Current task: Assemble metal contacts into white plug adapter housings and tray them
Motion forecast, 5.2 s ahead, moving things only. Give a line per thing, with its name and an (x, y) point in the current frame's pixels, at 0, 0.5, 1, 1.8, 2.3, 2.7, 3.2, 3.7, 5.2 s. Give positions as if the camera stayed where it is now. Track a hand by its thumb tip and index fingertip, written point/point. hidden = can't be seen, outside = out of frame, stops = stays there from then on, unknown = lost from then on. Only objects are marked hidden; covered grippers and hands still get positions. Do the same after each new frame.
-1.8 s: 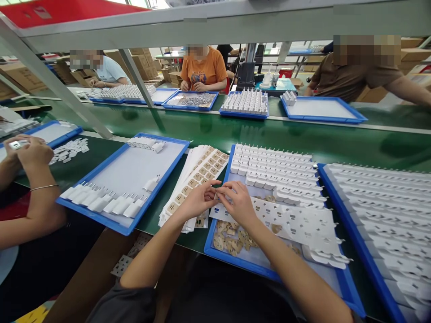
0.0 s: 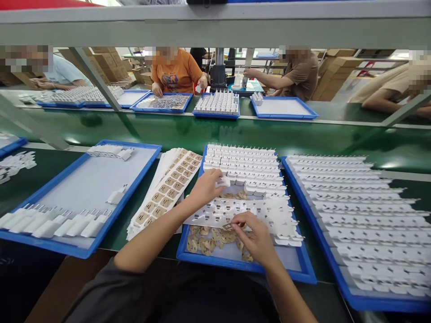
white plug adapter: (222, 180) (226, 218) (226, 219) (222, 219) stops
tan square sticker: (229, 226) (230, 234) (228, 230) (224, 219) (223, 219) (222, 219) (221, 219) (219, 219) (219, 225)
left hand: (223, 187)/(223, 180) (227, 230)/(224, 215) (224, 226)/(226, 209) (225, 227)/(222, 210) (225, 226)/(221, 211) (224, 226)/(221, 211) (224, 227)/(221, 212) (221, 224)/(215, 213) (221, 226)/(219, 221)
right hand: (235, 224)/(231, 225) (233, 235)/(233, 236) (234, 227)/(234, 223) (231, 213)/(232, 210) (230, 215)/(231, 210) (228, 215)/(230, 210) (226, 216)/(227, 208) (221, 218)/(219, 208) (221, 219)/(222, 216)

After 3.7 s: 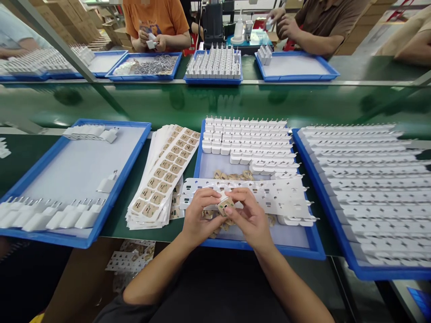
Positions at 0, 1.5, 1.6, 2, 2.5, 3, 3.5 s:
white plug adapter: (225, 204) (225, 207) (225, 208) (228, 209) (218, 198) (97, 169) (95, 183)
tan square sticker: (226, 207) (226, 215) (230, 211) (229, 213) (233, 238) hidden hidden
left hand: (227, 212)/(220, 201) (227, 214)/(226, 211) (225, 213)/(226, 210) (231, 217)/(226, 208) (223, 207)/(217, 190) (104, 176)/(89, 167) (92, 185)/(94, 185)
right hand: (227, 207)/(224, 195) (228, 207)/(229, 205) (224, 213)/(228, 204) (238, 203)/(234, 201) (240, 229)/(234, 229) (243, 215)/(236, 212) (244, 215)/(238, 212)

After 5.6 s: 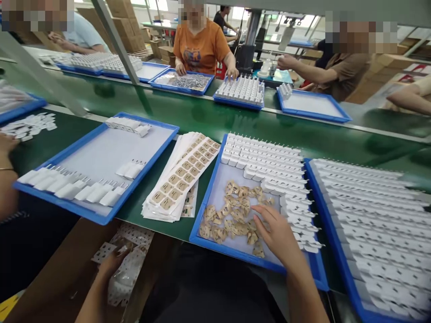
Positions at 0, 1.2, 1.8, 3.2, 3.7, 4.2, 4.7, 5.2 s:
sheet of tan stickers: (186, 173) (190, 166) (234, 181) (198, 189) (245, 206) (250, 232) (226, 226) (209, 194)
stack of sticker sheets: (179, 178) (179, 178) (179, 178) (190, 182) (195, 182) (195, 183) (200, 169) (200, 169)
left hand: (144, 244)/(141, 249) (175, 183)/(179, 176) (239, 256)/(246, 215) (195, 167)/(195, 160) (189, 184)/(187, 171) (194, 189)/(192, 168) (211, 213)/(201, 211) (212, 187)/(201, 186)
right hand: (256, 215)/(250, 208) (228, 208)/(221, 203) (239, 224)/(239, 199) (201, 205)/(203, 211) (267, 208)/(261, 200) (269, 226)/(268, 228) (272, 231)/(264, 215) (271, 209)/(270, 195)

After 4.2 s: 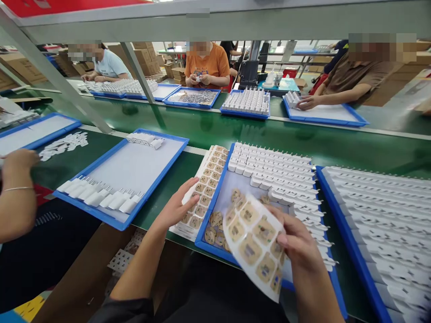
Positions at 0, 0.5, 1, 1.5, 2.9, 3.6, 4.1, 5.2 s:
sheet of tan stickers: (255, 240) (230, 234) (213, 201) (207, 215) (155, 233) (194, 215) (217, 226) (220, 228)
left hand: (201, 197)/(200, 178) (216, 220)/(207, 218) (218, 195)/(208, 195) (210, 218)/(200, 212) (144, 247)/(138, 245) (193, 214)/(192, 208) (218, 213)/(210, 210) (266, 224)/(257, 228)
right hand: (273, 235)/(273, 237) (278, 241)/(270, 225) (278, 218)/(277, 204) (253, 291)/(245, 288) (222, 300)/(223, 307) (238, 234)/(235, 219) (273, 230)/(275, 209) (272, 233)/(267, 231)

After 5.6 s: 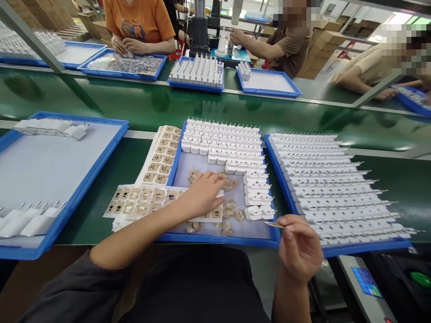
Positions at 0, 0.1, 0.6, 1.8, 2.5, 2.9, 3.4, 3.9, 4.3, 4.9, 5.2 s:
white plug adapter: (252, 213) (252, 213) (233, 202) (221, 214) stops
tan square sticker: (273, 224) (284, 225) (255, 235) (226, 217) (223, 216) (221, 216) (219, 217) (217, 221) (219, 220) (219, 218) (219, 216)
left hand: (228, 199)/(231, 187) (247, 218)/(244, 199) (238, 204)/(231, 196) (219, 223)/(223, 207) (219, 223)/(223, 207) (218, 222)/(222, 210) (215, 223)/(215, 214) (217, 219)/(216, 214) (218, 219)/(219, 217) (218, 221)/(214, 212) (216, 222)/(215, 212)
right hand: (285, 227)/(285, 230) (297, 229)/(299, 232) (266, 231)/(267, 232) (234, 210)/(236, 211) (231, 211)/(233, 210) (228, 210)/(229, 210) (224, 215)/(222, 205) (219, 214)/(219, 209) (222, 213)/(221, 209) (224, 215)/(219, 205) (215, 220)/(219, 204)

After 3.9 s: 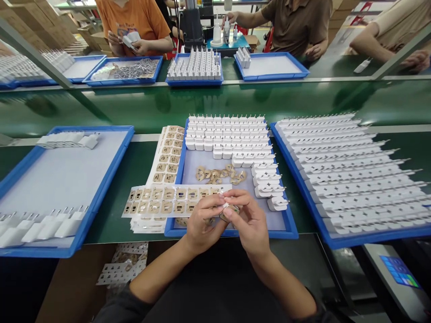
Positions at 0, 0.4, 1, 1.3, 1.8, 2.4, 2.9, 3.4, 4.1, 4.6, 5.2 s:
white plug adapter: (226, 211) (228, 211) (228, 211) (228, 210) (222, 207) (95, 170) (81, 190) stops
tan square sticker: hidden hidden hidden hidden hidden (220, 193) (220, 193) (222, 196) (213, 196) (220, 197) (232, 204)
left hand: (226, 214)/(225, 209) (227, 213)/(227, 212) (227, 216)/(222, 207) (226, 216)/(223, 207) (222, 215)/(217, 202) (103, 177)/(94, 168) (94, 187)/(84, 183) (206, 192)/(212, 184) (210, 191)/(211, 178) (208, 188)/(210, 177) (238, 167)/(239, 160)
right hand: (228, 208)/(227, 203) (231, 207)/(229, 204) (233, 209)/(227, 200) (225, 215)/(227, 199) (232, 219)/(228, 222) (225, 182)/(227, 175) (222, 185)/(218, 180) (220, 188)/(212, 184) (214, 194)/(207, 191) (226, 197)/(222, 199) (237, 204)/(234, 204)

